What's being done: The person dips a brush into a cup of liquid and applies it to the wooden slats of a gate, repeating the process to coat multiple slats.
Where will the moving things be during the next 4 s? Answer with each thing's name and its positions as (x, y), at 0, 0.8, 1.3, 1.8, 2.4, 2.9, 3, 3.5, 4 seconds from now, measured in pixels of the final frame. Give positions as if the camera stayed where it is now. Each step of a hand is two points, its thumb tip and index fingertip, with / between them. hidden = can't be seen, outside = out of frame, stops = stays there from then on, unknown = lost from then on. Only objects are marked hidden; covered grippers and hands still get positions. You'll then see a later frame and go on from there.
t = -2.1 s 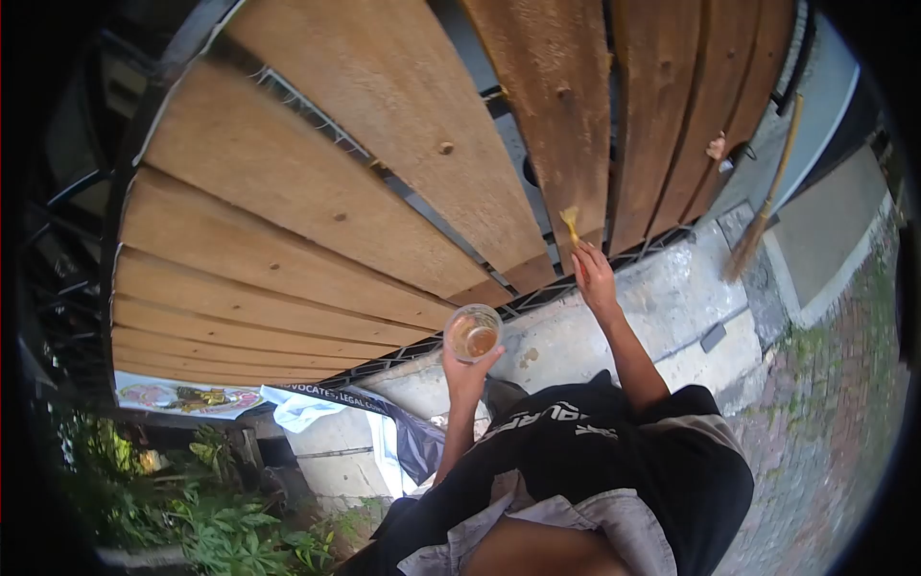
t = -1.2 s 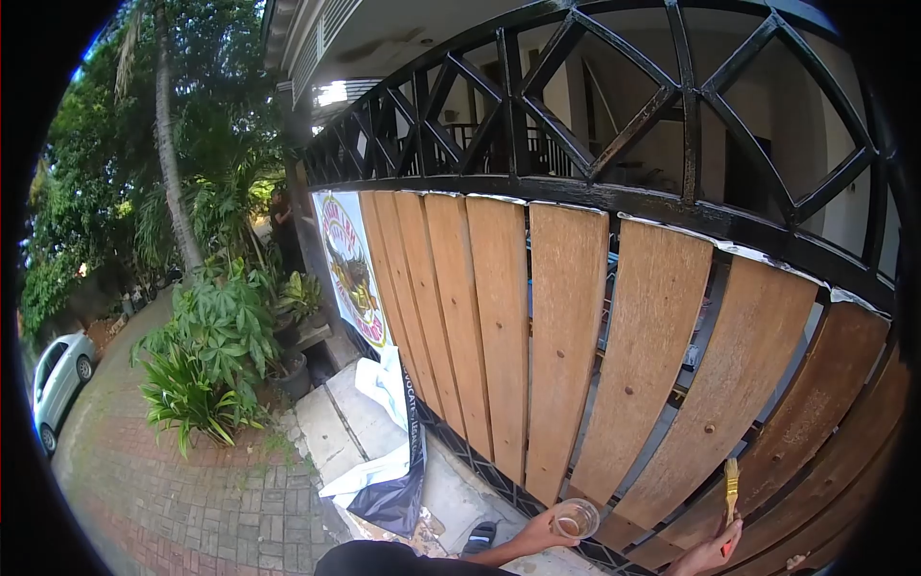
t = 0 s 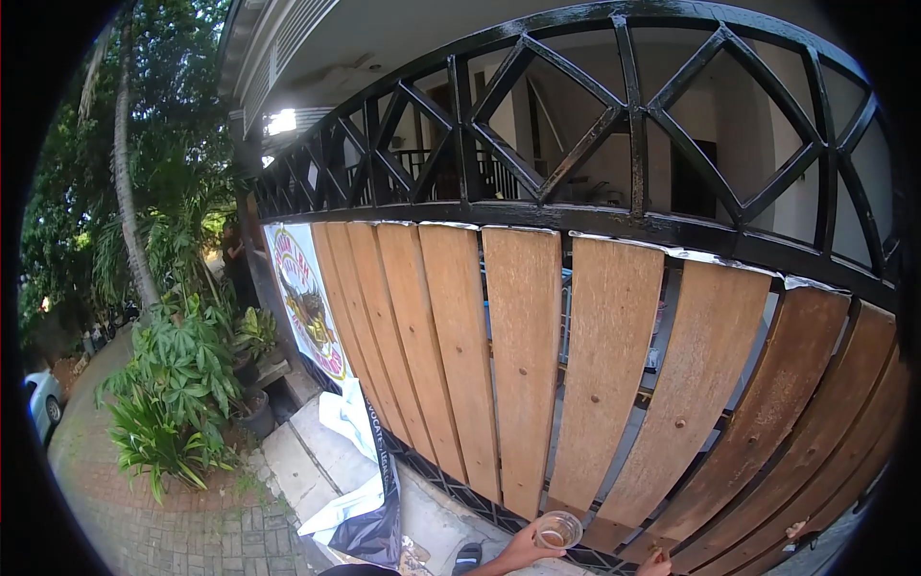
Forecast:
paintbrush with yellow and orange handle: (658, 556) (679, 517) (665, 531) (659, 551) (692, 529) (703, 509) (689, 510) (665, 538) (663, 537)
right hand: (661, 546)/(663, 553) (674, 527)/(682, 520) (657, 540)/(667, 533) (663, 547)/(664, 550) (712, 525)/(701, 519) (704, 520)/(707, 517) (685, 523)/(692, 518) (662, 542)/(667, 541) (660, 544)/(665, 542)

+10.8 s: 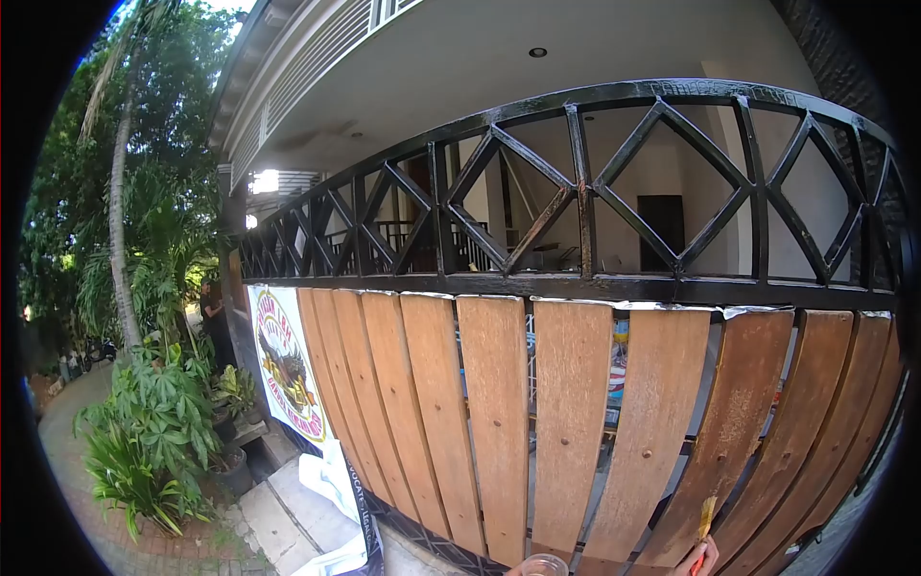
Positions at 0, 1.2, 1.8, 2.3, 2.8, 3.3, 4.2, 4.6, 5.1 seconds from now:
clear plastic cup: (544, 566) (518, 549) (501, 514) (569, 528) (594, 541) (587, 539) outside outside outside
paintbrush with yellow and orange handle: (704, 536) outside (572, 514) (592, 519) (602, 534) (606, 531) (613, 575) outside outside
left hand: outside/(541, 558) (527, 564)/(518, 538) (512, 525)/(498, 506) (574, 543)/(571, 517) (590, 558)/(596, 526) (584, 557)/(589, 524) outside/(593, 571) outside/(609, 566) outside
right hand: (705, 544)/(710, 538) outside (590, 509)/(588, 516) (595, 523)/(604, 522) (603, 533)/(612, 534) (608, 530)/(615, 531) (621, 549)/(621, 566) (652, 552)/(645, 570) (653, 563)/outside

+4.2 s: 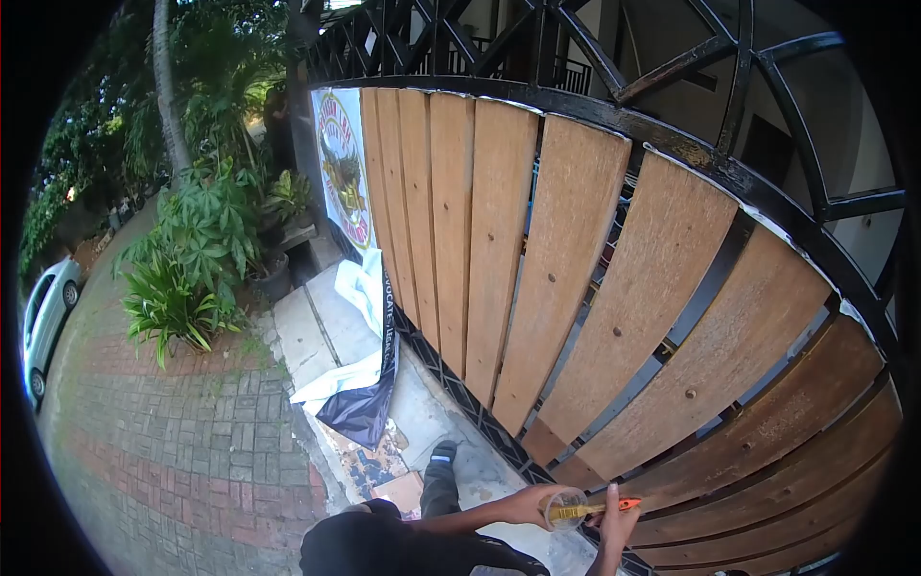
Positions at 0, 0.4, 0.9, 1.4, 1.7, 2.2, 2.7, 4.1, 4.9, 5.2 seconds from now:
clear plastic cup: (564, 508) (579, 509) (570, 516) (580, 510) (580, 500) (595, 496) (540, 441) (528, 445) stops
paintbrush with yellow and orange handle: (593, 508) (607, 521) (598, 526) (606, 526) (617, 527) (628, 531) (691, 522) (663, 514) (663, 507) (662, 504)
left hand: (549, 530)/(578, 492) (564, 530)/(594, 494) (554, 537)/(583, 503) (567, 532)/(590, 496) (571, 525)/(591, 486) (586, 522)/(603, 485) (540, 468)/(548, 434) (529, 470)/(534, 437) stops
right hand: (614, 485)/(605, 503) (637, 505)/(621, 519) (630, 515)/(613, 525) (641, 522)/(624, 528) (647, 530)/(631, 531) (651, 544)/(643, 541) (686, 532)/(689, 533) (656, 518)/(660, 520) (659, 507)/(665, 508) (650, 511)/(655, 514)

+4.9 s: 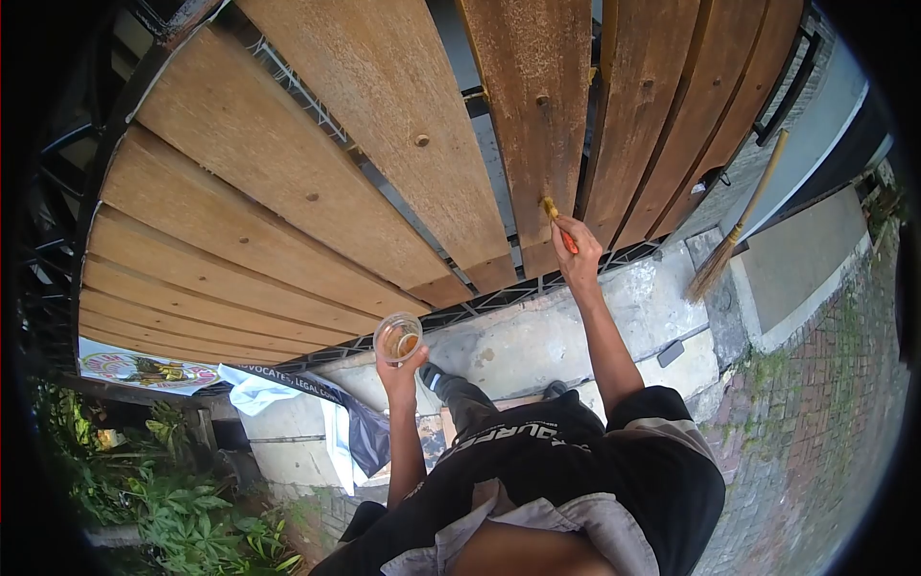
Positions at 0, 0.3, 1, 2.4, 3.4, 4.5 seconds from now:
paintbrush with yellow and orange handle: (558, 223) (555, 222) (558, 204) (528, 258) (530, 266) (541, 254)
right hand: (555, 227)/(561, 223) (555, 237)/(561, 235) (552, 220)/(559, 215) (522, 265)/(529, 260) (526, 272)/(529, 268) (538, 258)/(543, 257)

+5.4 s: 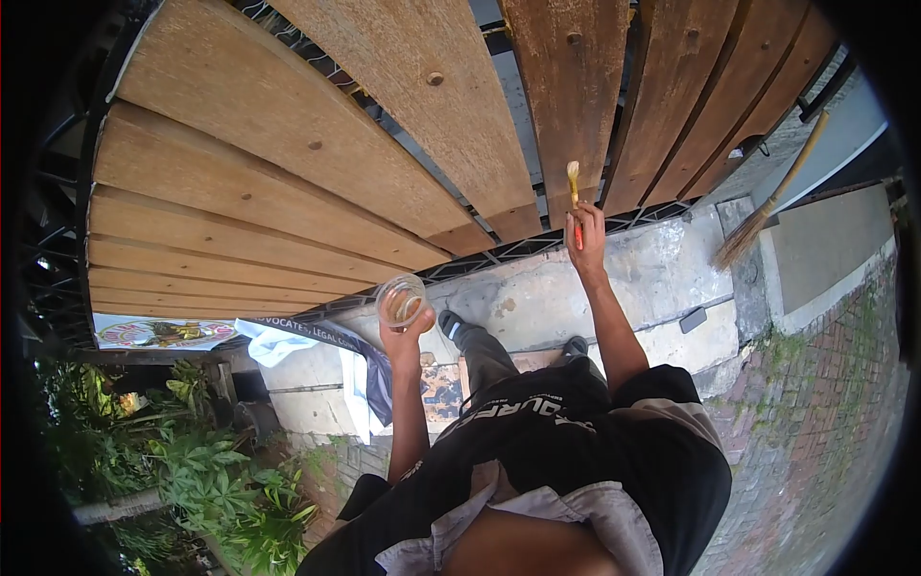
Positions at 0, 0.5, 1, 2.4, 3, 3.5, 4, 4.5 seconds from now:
clear plastic cup: (401, 302) (384, 311) (394, 305) (480, 275) (501, 294) (504, 302) stops
paintbrush with yellow and orange handle: (576, 202) (571, 220) (589, 190) (553, 240) (521, 296) (523, 298) stops
left hand: (430, 313)/(397, 290) (414, 320)/(381, 299) (423, 316)/(391, 294) (502, 298)/(467, 258) (514, 313)/(481, 275) (520, 320)/(490, 280) stops
right hand: (569, 216)/(575, 210) (565, 228)/(569, 224) (581, 201)/(586, 195) (572, 230)/(575, 237) (518, 289)/(532, 290) (514, 291)/(529, 293) (523, 287)/(537, 290) (523, 292)/(539, 294)

